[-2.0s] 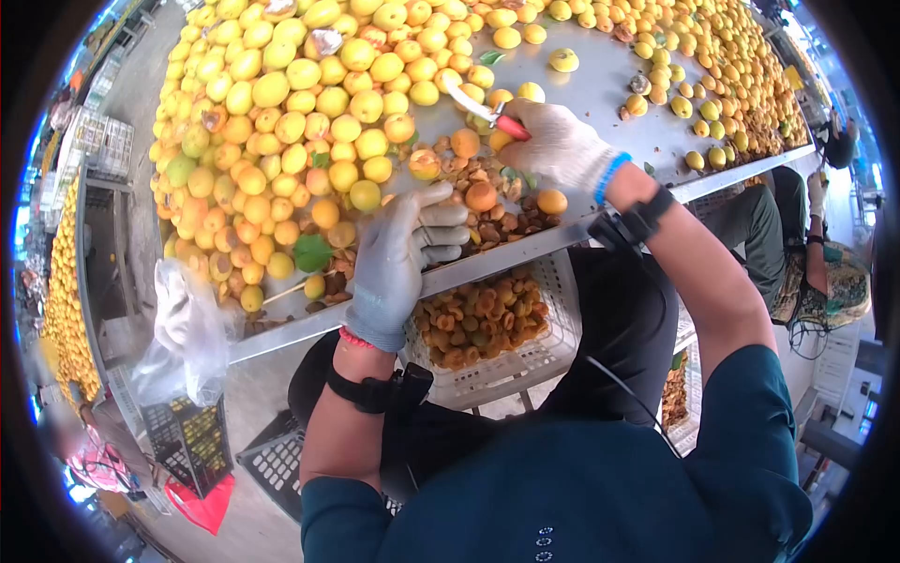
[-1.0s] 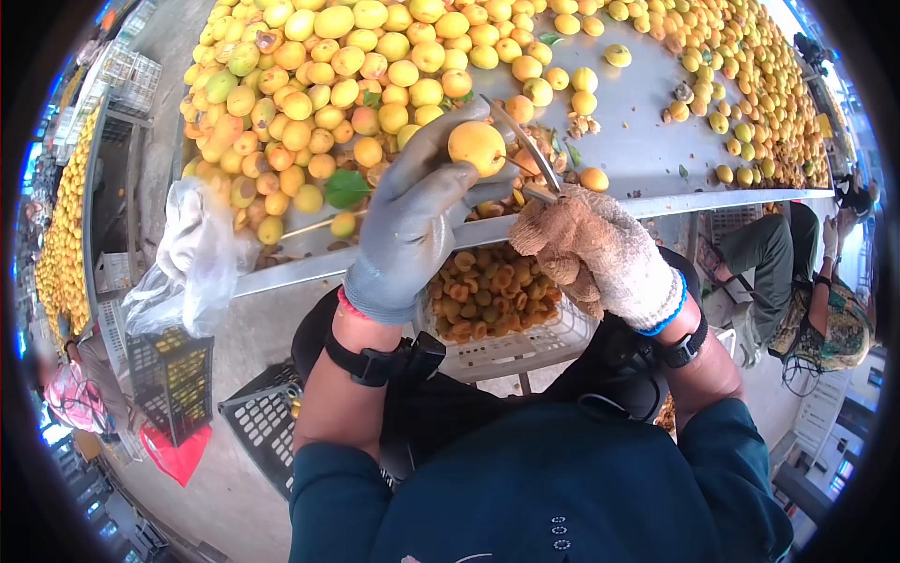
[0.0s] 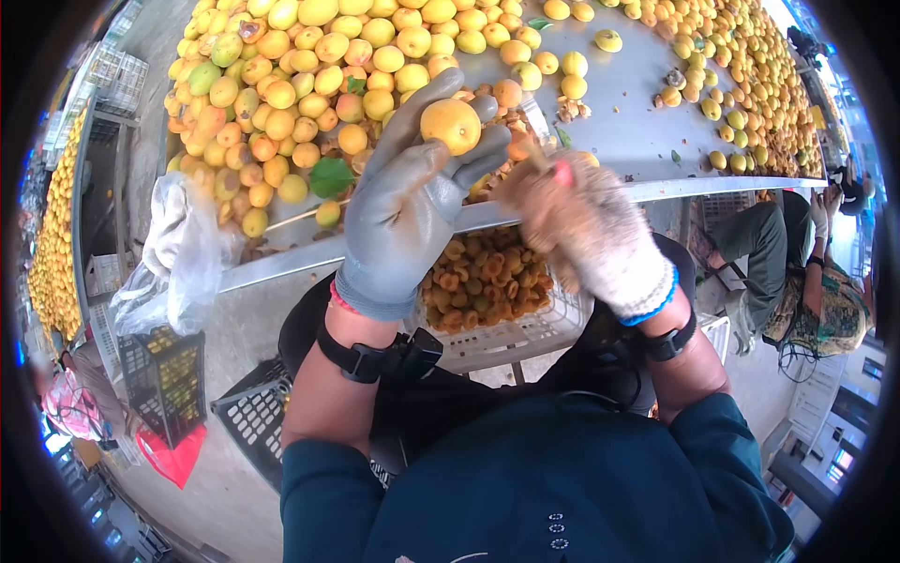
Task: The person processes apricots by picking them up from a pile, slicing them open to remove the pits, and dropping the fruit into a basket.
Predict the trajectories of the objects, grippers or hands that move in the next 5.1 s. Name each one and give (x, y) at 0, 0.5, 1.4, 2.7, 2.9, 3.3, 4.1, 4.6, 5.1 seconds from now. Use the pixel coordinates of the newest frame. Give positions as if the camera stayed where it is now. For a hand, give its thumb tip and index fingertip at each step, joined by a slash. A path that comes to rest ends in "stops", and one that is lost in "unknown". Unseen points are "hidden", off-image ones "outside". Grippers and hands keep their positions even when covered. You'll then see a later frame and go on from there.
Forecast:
red-handled knife: (548, 163) (493, 161) (470, 159) (443, 159) (448, 148) (443, 142) (514, 109) (556, 139) (560, 115)
yellow-orange apricot: (450, 127) (444, 122) (432, 128) (421, 130) (428, 124) (429, 118) (426, 115) (470, 152) (484, 171)
left hand: (438, 147)/(452, 79) (421, 136)/(457, 85) (423, 119)/(462, 97) (393, 108)/(456, 115) (395, 99)/(458, 109) (399, 83)/(443, 98) (406, 92)/(449, 74) (477, 128)/(501, 129) (482, 170)/(479, 110)
right hand: (520, 194)/(508, 206) (495, 219)/(470, 233) (475, 208)/(472, 251) (444, 198)/(439, 222) (454, 198)/(445, 237) (449, 177)/(443, 214) (515, 155)/(502, 158) (625, 52)/(588, 51) (570, 16)/(543, 41)

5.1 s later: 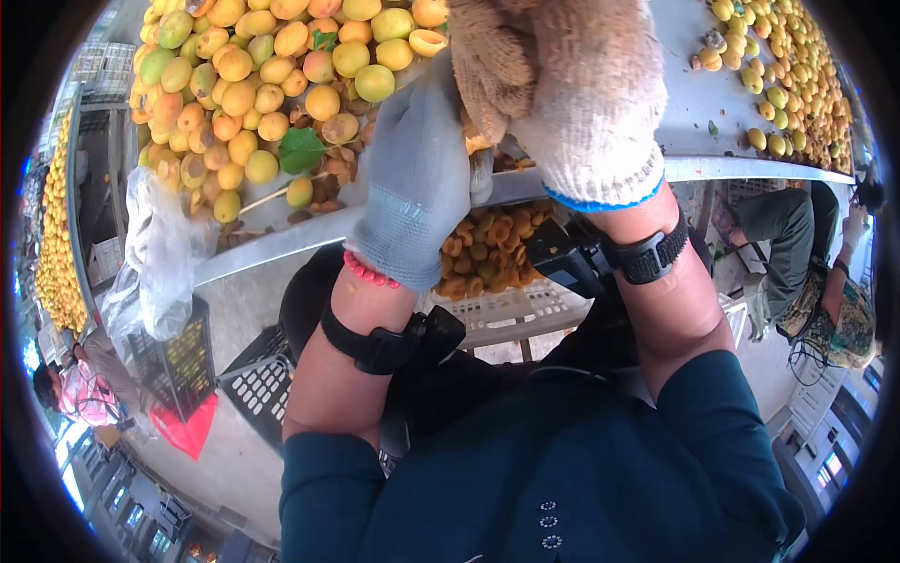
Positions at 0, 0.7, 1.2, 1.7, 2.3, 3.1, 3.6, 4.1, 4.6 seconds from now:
red-handled knife: (580, 70) (584, 41) (407, 33) (398, 60) (417, 74) outside (399, 40) (498, 148) (464, 157)
yellow-orange apricot: (475, 141) (426, 92) hidden hidden hidden hidden hidden hidden hidden
apricot half: (427, 42) (427, 42) (402, 73) (370, 118) (405, 103) hidden hidden hidden hidden
orange blushed apricot: (429, 11) (429, 11) (429, 11) (429, 11) (429, 11) (424, 14) (349, 100) (356, 138) (353, 147)
left hand: (474, 138)/(466, 61) (390, 41)/(468, 63) (495, 183)/(515, 195) (341, 90)/(398, 82) (410, 119)/(403, 77) (439, 149)/(456, 125) (319, 126)/(356, 57) (338, 185)/(370, 70) (325, 187)/(355, 78)
right hand: outside outside (438, 52)/(452, 38) (407, 106)/(394, 81) (426, 110)/(456, 104) (421, 20)/outside (378, 126)/(385, 95) (508, 210)/(521, 166) (448, 219)/(495, 179)

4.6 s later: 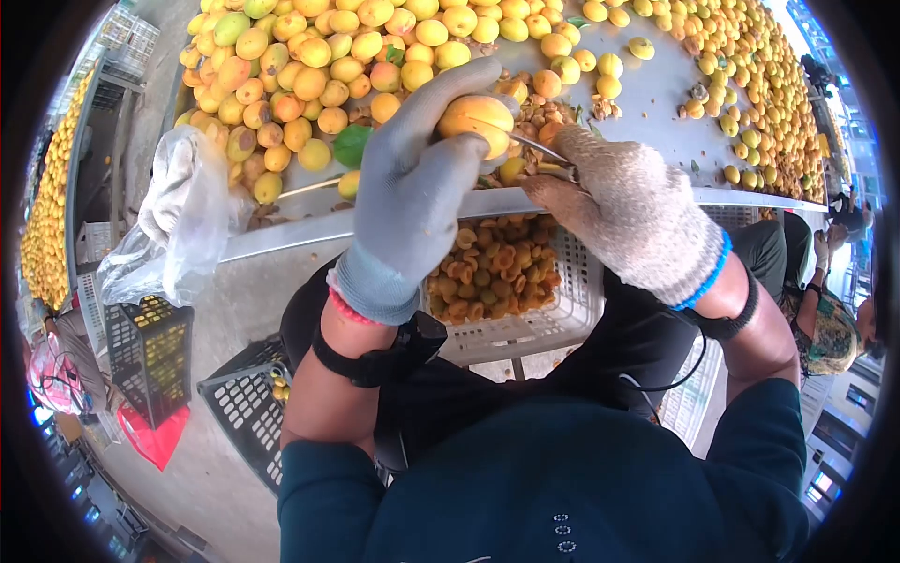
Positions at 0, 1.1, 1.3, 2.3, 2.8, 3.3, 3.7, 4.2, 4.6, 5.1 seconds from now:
red-handled knife: (548, 152) (534, 139) (514, 138) (486, 128) (497, 115) (489, 103) (599, 78) (584, 58) (593, 82) (559, 94)
orange blushed apricot: (475, 127) (482, 100) (484, 102) (462, 101) (477, 93) (487, 80) (500, 91) (495, 117) (491, 118) (478, 104)
left hand: (465, 144)/(491, 78) (462, 81)/(512, 73) (469, 90)/(511, 88) (425, 75)/(485, 84) (450, 68)/(509, 80) (451, 60)/(515, 66) (492, 86)/(513, 73) (482, 92)/(515, 91) (525, 111)/(520, 104) (507, 94)/(504, 96)
right hand: (537, 192)/(563, 172) (510, 193)/(498, 221) (478, 180)/(486, 215) (451, 176)/(465, 201) (472, 154)/(490, 197) (482, 143)/(472, 162) (552, 105)/(560, 113) (568, 87)/(540, 94) (561, 110)/(553, 106) (534, 112)/(529, 86)

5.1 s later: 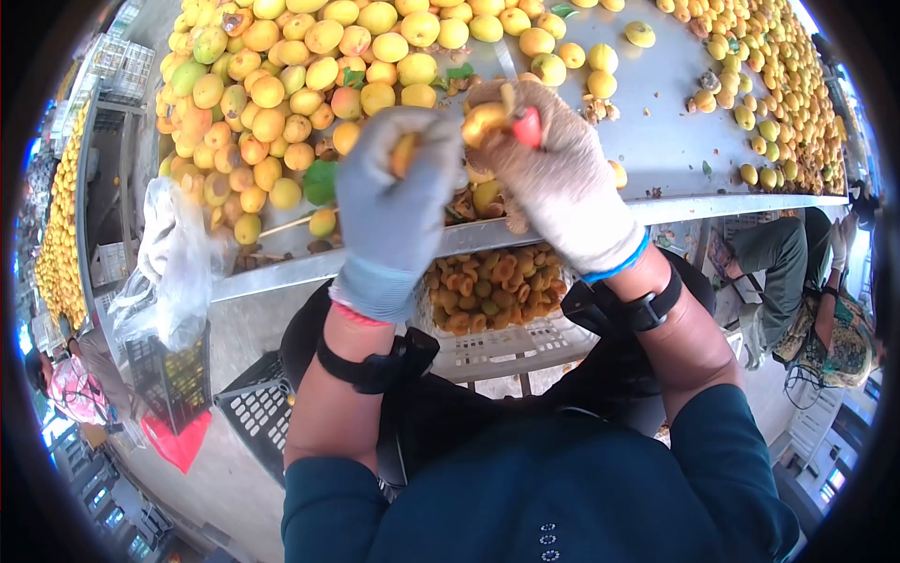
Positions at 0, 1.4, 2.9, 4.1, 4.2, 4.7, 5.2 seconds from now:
red-handled knife: (517, 115) (528, 150) (553, 100) (503, 185) (496, 194) (480, 156) (472, 157)
orange blushed apricot: (406, 152) (511, 166) hidden hidden hidden hidden hidden
yellow apricot: (600, 83) hidden (528, 123) (402, 165) (393, 168) (408, 115) (436, 115)
left hand: (442, 133)/(444, 131) (521, 153)/(481, 110) (496, 141)/(523, 119) (405, 150)/(403, 126) (408, 146)/(400, 125) (345, 95)/(427, 57) (388, 95)/(479, 82)
right hand: (485, 144)/(482, 109) (545, 51)/(542, 40) (531, 145)/(533, 96) (487, 238)/(501, 214) (476, 256)/(494, 234) (458, 211)/(477, 201) (467, 212)/(458, 237)

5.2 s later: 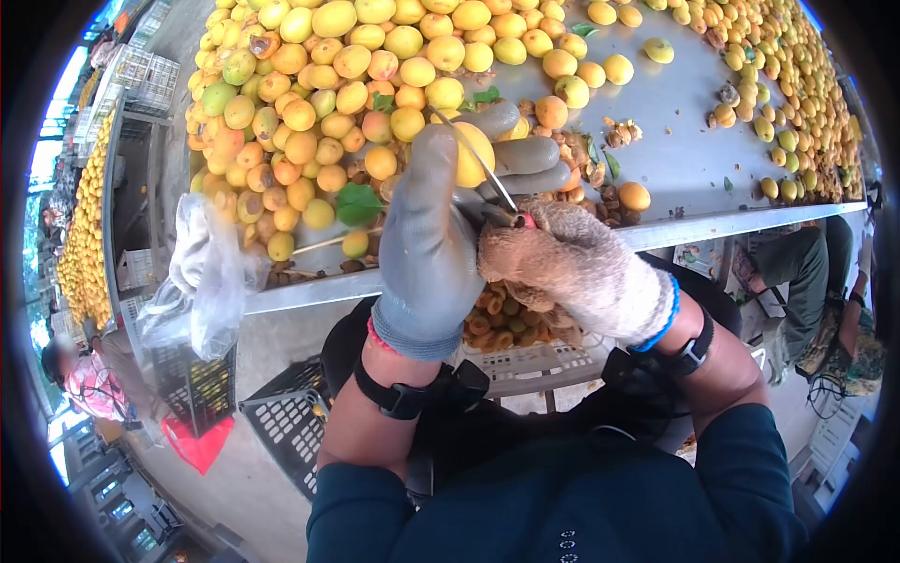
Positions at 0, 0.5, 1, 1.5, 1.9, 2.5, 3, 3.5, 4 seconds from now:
red-handled knife: (501, 190) (490, 171) (498, 172) (486, 184) (487, 193) (556, 149) (513, 166) (565, 135) (725, 75)
yellow apricot: (467, 153) (455, 137) (452, 139) (461, 160) (440, 150) (434, 169) (464, 180) (492, 191) (546, 228)
left hand: (421, 133)/(506, 115) (432, 134)/(481, 112) (426, 124)/(475, 114) (450, 139)/(480, 123) (425, 148)/(449, 107) (419, 161)/(454, 127) (490, 169)/(512, 146) (478, 155)/(506, 153) (542, 199)/(555, 183)
right hand: (497, 243)/(488, 265) (478, 220)/(477, 251) (494, 219)/(485, 239) (470, 223)/(473, 248) (503, 234)/(495, 235) (549, 185)/(529, 188) (497, 228)/(501, 237) (550, 172)/(534, 186) (663, 55)/(640, 104)

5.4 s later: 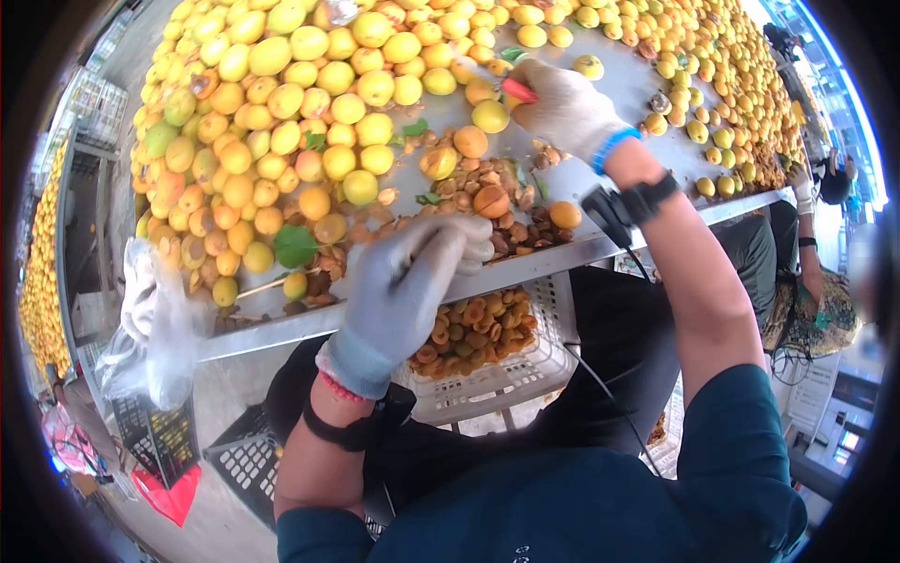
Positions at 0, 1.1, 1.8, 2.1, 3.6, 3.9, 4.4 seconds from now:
red-handled knife: (501, 84) (451, 214) (454, 228) (446, 232) (445, 246) (446, 243) (433, 241)
small yellow-orange apricot: hidden (384, 182) (394, 199) (388, 196) (396, 200) (397, 192) (392, 193)
left hand: (458, 236)/(481, 232) (352, 205)/(374, 143) (376, 215)/(401, 171) (344, 200)/(396, 154) (373, 209)/(396, 172) (392, 204)/(405, 151) (369, 198)/(409, 158)
right hand: (520, 105)/(519, 87) (440, 270)/(447, 275) (444, 284)/(444, 269) (439, 285)/(432, 264) (433, 307)/(442, 297) (428, 306)/(432, 294) (454, 283)/(430, 315)

